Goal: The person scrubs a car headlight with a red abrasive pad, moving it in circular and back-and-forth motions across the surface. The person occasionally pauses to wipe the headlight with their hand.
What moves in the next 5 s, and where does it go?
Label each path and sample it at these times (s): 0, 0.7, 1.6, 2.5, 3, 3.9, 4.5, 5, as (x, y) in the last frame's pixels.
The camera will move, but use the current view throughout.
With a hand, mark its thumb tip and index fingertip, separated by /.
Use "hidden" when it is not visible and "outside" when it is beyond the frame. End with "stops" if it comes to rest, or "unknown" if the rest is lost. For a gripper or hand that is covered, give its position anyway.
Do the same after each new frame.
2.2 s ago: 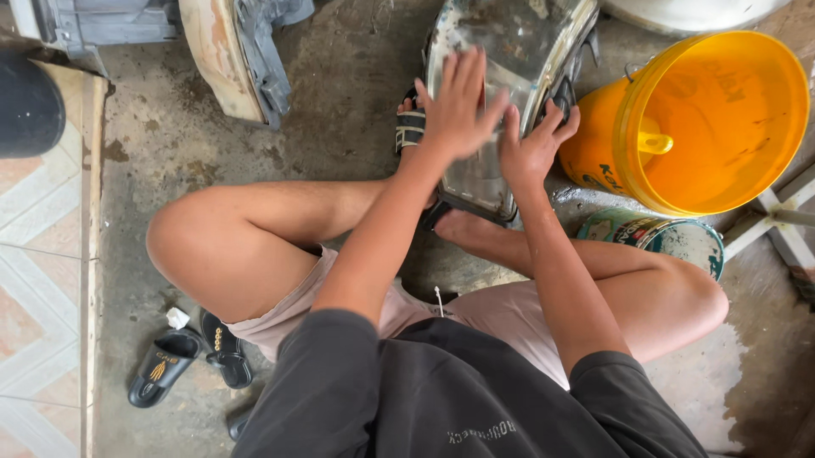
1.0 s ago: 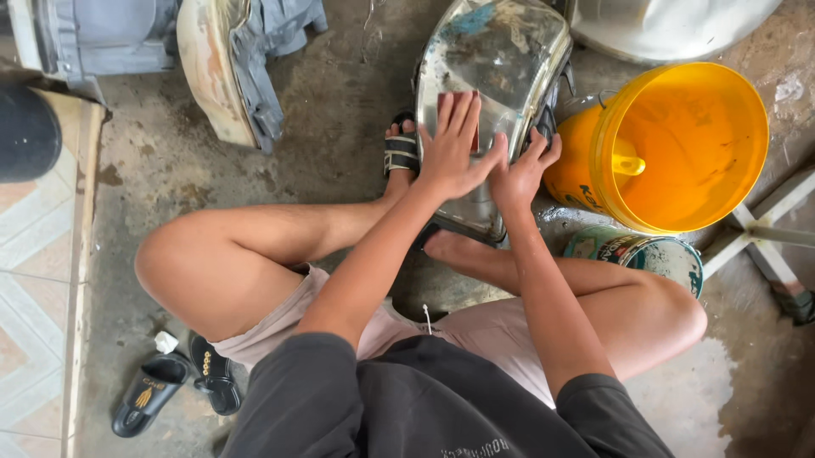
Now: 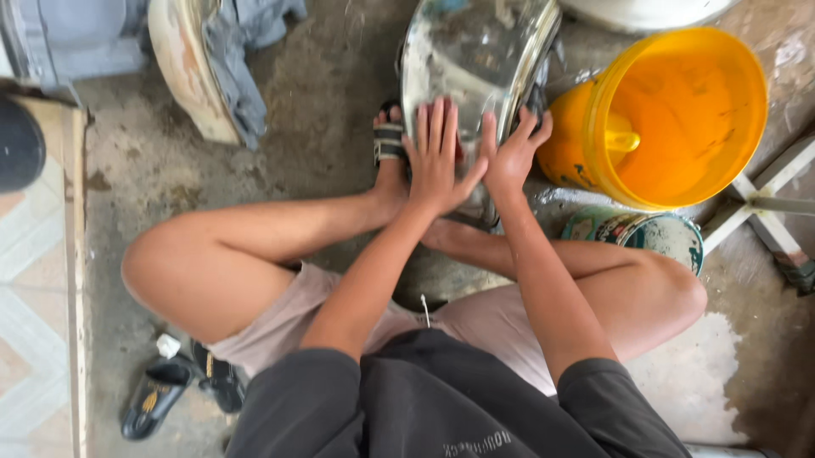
red abrasive pad: (439, 134) (432, 146) (417, 96) (443, 115) (462, 91) (452, 115) (458, 149) (453, 187)
car headlight with clear lens: (474, 83) (471, 94) (469, 105) (473, 99) (467, 111) (473, 112) (474, 94) (473, 97)
left hand: (481, 148)/(449, 98) (451, 153)/(438, 120) (444, 123)/(419, 87) (482, 133)/(446, 84) (497, 111)/(470, 64) (487, 150)/(459, 103) (498, 190)/(475, 138) (491, 213)/(471, 168)
right hand: (488, 116)/(517, 109) (490, 114)/(520, 107) (490, 119)/(521, 109) (493, 116)/(520, 111) (513, 119)/(516, 111) (522, 126)/(522, 109) stops

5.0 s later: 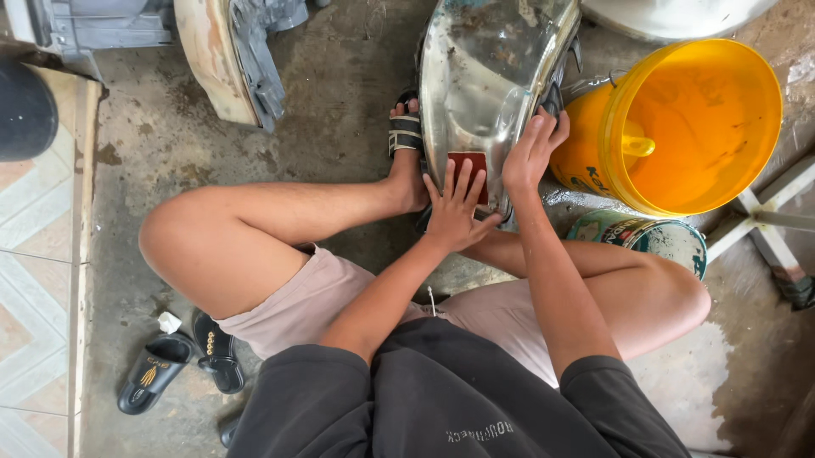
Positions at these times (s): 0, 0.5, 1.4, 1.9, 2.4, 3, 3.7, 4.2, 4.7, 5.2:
red abrasive pad: (467, 177) (453, 153) (455, 113) (452, 175) (448, 146) (448, 164) (440, 117) (444, 104) (455, 72) (470, 91)
car headlight with clear lens: (493, 89) (493, 88) (496, 65) (492, 86) (494, 86) (494, 78) (492, 82) (492, 81) (492, 100) (489, 111)
left hand: (504, 206)/(488, 159) (492, 181)/(468, 136) (498, 171)/(466, 119) (493, 207)/(464, 154) (487, 173)/(450, 121) (491, 201)/(452, 145) (488, 152)/(441, 100) (487, 131)/(445, 80) (490, 101)/(466, 56) (513, 130)/(483, 72)

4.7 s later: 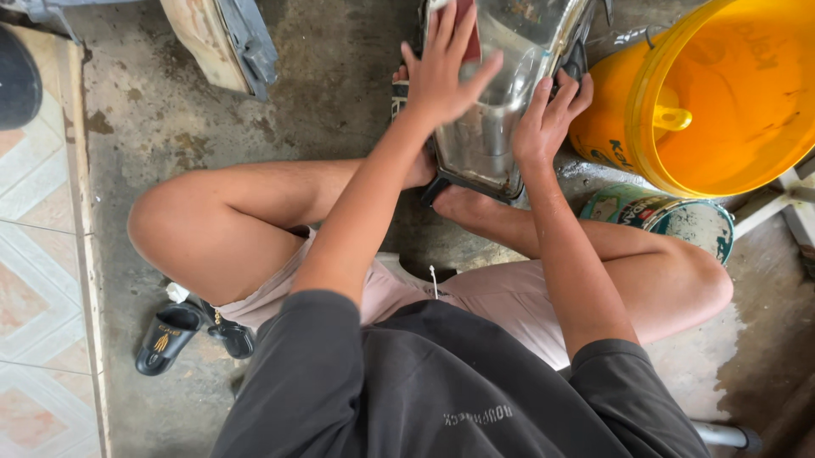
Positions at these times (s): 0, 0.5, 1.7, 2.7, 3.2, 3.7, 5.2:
red abrasive pad: (461, 28) (478, 51) (487, 71) (481, 59) (487, 62) (464, 65) hidden
car headlight with clear lens: (503, 61) (499, 75) (494, 80) (496, 82) (497, 73) (495, 85) (485, 112)
left hand: (500, 64)/(475, 9) (526, 97)/(494, 28) (528, 119)/(503, 48) (530, 94)/(499, 25) (542, 105)/(504, 29) (489, 81)/(477, 36) unknown
right hand: (549, 82)/(555, 73) (552, 86)/(555, 76) (569, 91)/(556, 68) (552, 79)/(550, 69) (564, 80)/(561, 68) (558, 86)/(551, 71) (554, 77)/(572, 61)

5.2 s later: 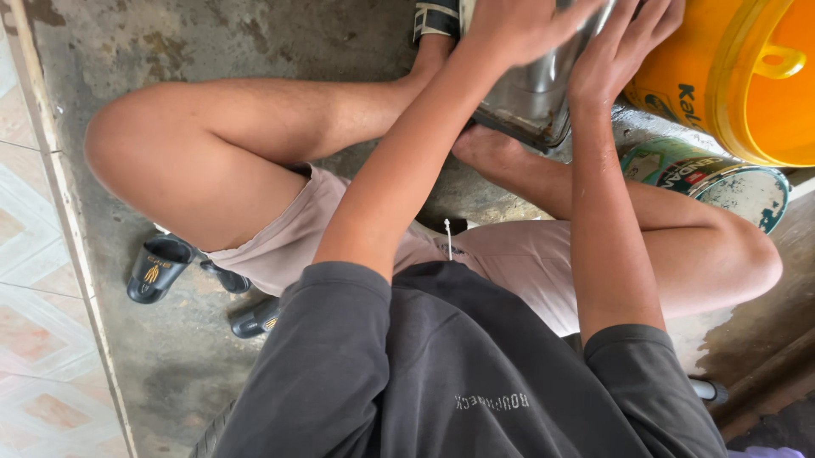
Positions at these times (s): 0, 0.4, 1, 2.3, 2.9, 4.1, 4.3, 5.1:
red abrasive pad: hidden hidden outside outside outside outside (501, 79) outside
car headlight with clear lens: (535, 36) (555, 1) outside outside outside outside outside outside

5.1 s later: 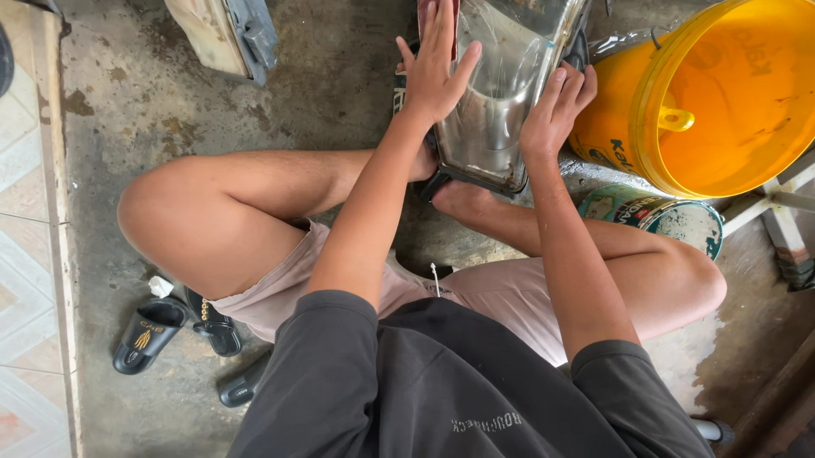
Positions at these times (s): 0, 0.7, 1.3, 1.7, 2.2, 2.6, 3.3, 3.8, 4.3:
red abrasive pad: (437, 25) outside (430, 1) (442, 19) outside outside (431, 99) (429, 84) (440, 165)
car headlight with clear lens: (503, 57) (506, 37) (505, 37) (505, 36) (507, 41) (511, 42) (502, 54) (498, 56) (501, 48)
left hand: (476, 57)/(447, 5) (492, 33)/outside (498, 39)/outside (505, 59)/outside (502, 20)/outside (507, 22)/outside (487, 146)/(438, 90) (485, 140)/(437, 85) (490, 196)/(450, 141)
right hand: (559, 76)/(555, 63) (536, 68)/(556, 65) stops

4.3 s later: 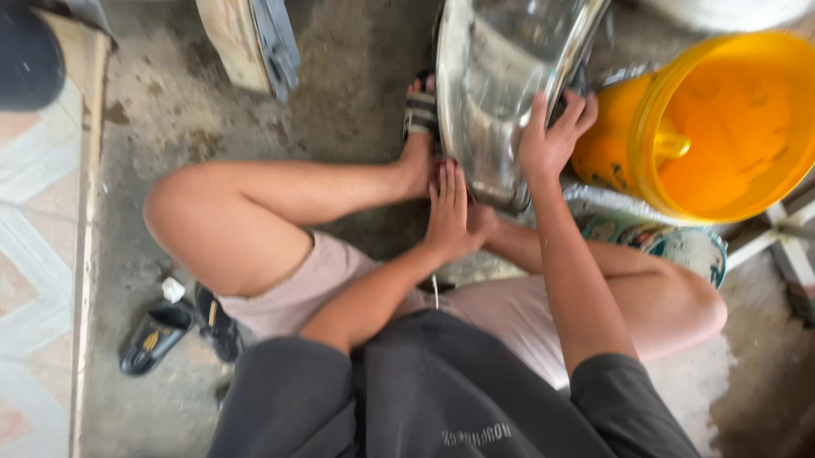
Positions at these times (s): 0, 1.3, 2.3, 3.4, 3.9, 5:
red abrasive pad: (448, 177) (450, 153) (442, 151) (439, 53) (442, 130) (440, 30)
left hand: (496, 210)/(458, 155) (498, 197)/(456, 145) (481, 212)/(454, 149) (485, 103)/(449, 47) (481, 177)/(449, 119) (489, 71)/(453, 24)

